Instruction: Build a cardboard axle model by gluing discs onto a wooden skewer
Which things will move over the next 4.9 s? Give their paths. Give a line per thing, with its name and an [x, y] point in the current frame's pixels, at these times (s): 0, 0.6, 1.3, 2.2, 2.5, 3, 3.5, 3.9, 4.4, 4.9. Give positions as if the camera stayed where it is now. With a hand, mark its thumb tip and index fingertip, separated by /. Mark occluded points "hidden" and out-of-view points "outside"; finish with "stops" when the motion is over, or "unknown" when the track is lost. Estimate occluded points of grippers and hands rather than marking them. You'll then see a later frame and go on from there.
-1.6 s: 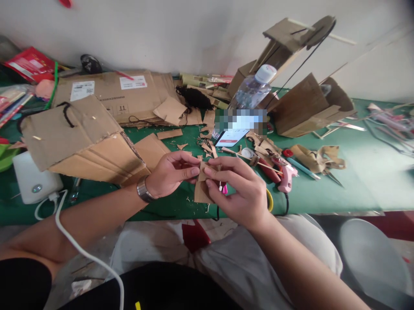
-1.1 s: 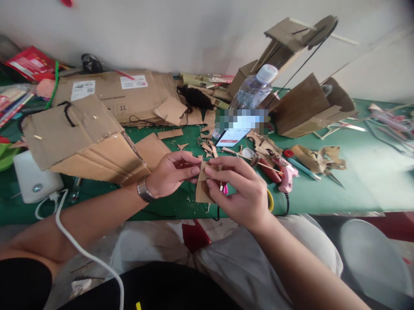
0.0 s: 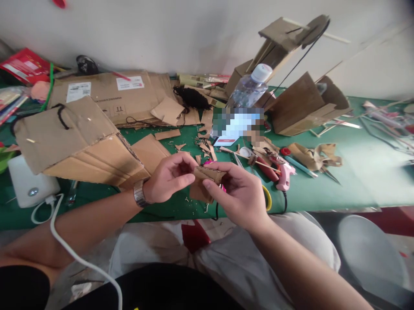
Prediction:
scissors with red and yellow handles: [260, 189] [260, 189] [260, 189] [274, 186] [252, 195] [228, 198] [227, 199] [226, 199] [224, 198] [227, 202]
rectangular cardboard piece: [200, 189] [195, 196] [191, 178] [190, 178] [190, 177] [189, 180] [191, 184] [190, 184] [190, 183] [191, 187]
small cardboard tab: [210, 174] [204, 180] [191, 164] [190, 162] [189, 162] [191, 165] stops
left hand: [199, 178]/[196, 172] [199, 185]/[193, 194] [195, 164]/[197, 175] [192, 160]/[197, 170] [190, 160]/[194, 169] [194, 162]/[198, 171] [199, 167]/[199, 175] [199, 167]/[197, 177] [199, 166]/[196, 177] [200, 168]/[199, 180]
right hand: [204, 179]/[202, 170] [199, 187]/[197, 175] [235, 169]/[232, 162] [270, 195]/[261, 175] [261, 216]/[233, 184] [234, 222]/[209, 191] [227, 214]/[208, 195] [225, 209]/[209, 199] [225, 209]/[208, 193] [224, 212]/[206, 198]

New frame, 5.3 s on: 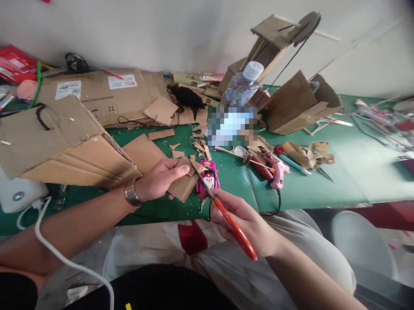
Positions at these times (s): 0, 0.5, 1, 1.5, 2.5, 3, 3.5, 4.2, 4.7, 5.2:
scissors with red and yellow handles: [213, 198] [214, 199] [211, 197] [210, 194] [224, 181] [227, 181] [226, 182] [234, 170] [229, 170] [221, 175]
rectangular cardboard piece: [183, 185] [185, 188] [184, 187] [183, 188] [195, 202] [198, 200] [198, 201] [200, 204] [201, 206] [197, 202]
small cardboard tab: [186, 165] [188, 168] [187, 167] [186, 167] [191, 188] [195, 188] [194, 187] [198, 185] stops
left hand: [192, 166]/[190, 180] [194, 169]/[190, 184] [195, 167]/[192, 184] [195, 168]/[188, 185] [198, 198]/[191, 197] [196, 196]/[199, 186] [197, 194]/[196, 183] [194, 181]/[201, 177] [197, 184]/[200, 180] [194, 183]/[190, 181]
right hand: [212, 209]/[197, 200] [208, 207]/[198, 201] [203, 205]/[202, 208] [198, 204]/[202, 205] [191, 198]/[214, 181] [198, 197]/[215, 181] [199, 192]/[216, 178] [199, 186]/[221, 167] [199, 185]/[219, 166] [193, 191]/[213, 167]

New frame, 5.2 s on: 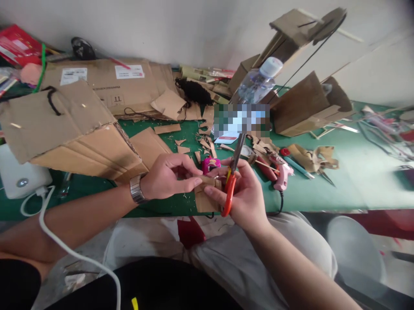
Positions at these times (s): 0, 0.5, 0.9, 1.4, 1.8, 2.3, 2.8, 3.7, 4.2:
scissors with red and yellow handles: [232, 173] [230, 177] [214, 186] [214, 183] [255, 171] [215, 193] [211, 189] [210, 188] [207, 187]
rectangular cardboard piece: [205, 199] [205, 199] [193, 195] [195, 198] [194, 139] [189, 134] [200, 147] stops
small cardboard tab: [208, 181] [207, 186] [199, 173] [191, 158] [184, 146] [179, 143] [185, 149] [183, 149] [182, 147]
left hand: [202, 180]/[198, 177] [200, 189]/[198, 187] [196, 202]/[193, 201] unknown
right hand: [203, 188]/[223, 165] [203, 195]/[221, 175] [203, 202]/[207, 187] [201, 205]/[208, 184] [248, 187]/[238, 171] [202, 216]/[209, 202] [201, 195]/[202, 194] [201, 191]/[200, 196] [197, 186]/[198, 196]

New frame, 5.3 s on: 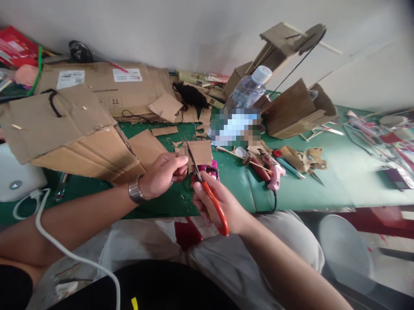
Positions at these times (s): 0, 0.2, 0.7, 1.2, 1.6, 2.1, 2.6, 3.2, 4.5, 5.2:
scissors with red and yellow handles: [202, 183] [202, 182] [202, 179] [223, 177] [227, 203] [227, 206] [228, 206] [236, 191] [247, 179] [247, 179]
small cardboard tab: [182, 152] [182, 151] [183, 153] [188, 165] [191, 183] [191, 186] [191, 186] [191, 189] [195, 179] [202, 185]
left hand: [193, 159]/[178, 173] [192, 157]/[178, 173] [194, 159]/[178, 174] [193, 170]/[173, 179] [194, 190]/[173, 193] [197, 192]/[176, 196] [197, 191]/[176, 195] [194, 194]/[175, 196] [200, 183]/[183, 191] [202, 195]/[202, 192]
right hand: [189, 182]/[198, 192] [185, 184]/[197, 192] [185, 181]/[198, 190] [211, 182]/[213, 189] [214, 217]/[217, 210] [216, 217]/[216, 216] [216, 219]/[217, 215] [225, 196]/[224, 191] [202, 184]/[194, 168] [205, 189]/[196, 172]

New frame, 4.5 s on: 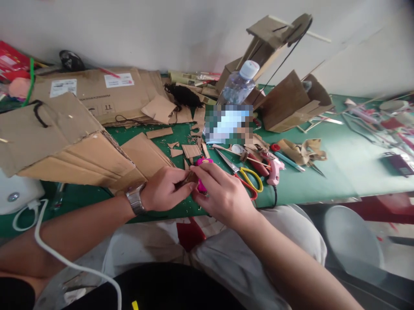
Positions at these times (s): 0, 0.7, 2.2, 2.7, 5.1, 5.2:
small cardboard tab: [190, 179] [197, 185] [200, 190] [197, 183] hidden outside
small cardboard tab: hidden [200, 185] [204, 191] [202, 185] hidden outside
left hand: [195, 183]/[179, 192] [196, 195]/[197, 192] [203, 193]/[194, 196] [86, 193]/[34, 193] unknown
right hand: [197, 183]/[187, 168] [200, 189]/[190, 172] [202, 191]/[192, 176] [195, 190]/[190, 173] unknown

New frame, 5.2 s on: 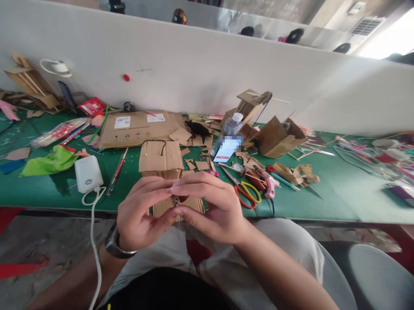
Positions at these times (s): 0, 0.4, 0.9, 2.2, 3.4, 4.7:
small cardboard tab: [174, 201] [143, 172] [144, 158] [146, 158] [130, 156] [219, 180]
small cardboard tab: [177, 201] [177, 170] [175, 157] [175, 156] [194, 148] hidden
left hand: [179, 209]/[172, 190] [149, 178]/[140, 156] [148, 163]/[147, 152] [148, 164]/[148, 154] [136, 165]/[134, 153] [218, 185]/[222, 176]
right hand: [174, 213]/[168, 195] [176, 172]/[177, 162] [171, 156]/[175, 150] [170, 162]/[171, 151] [188, 152]/[189, 143] [239, 174]/[237, 171]

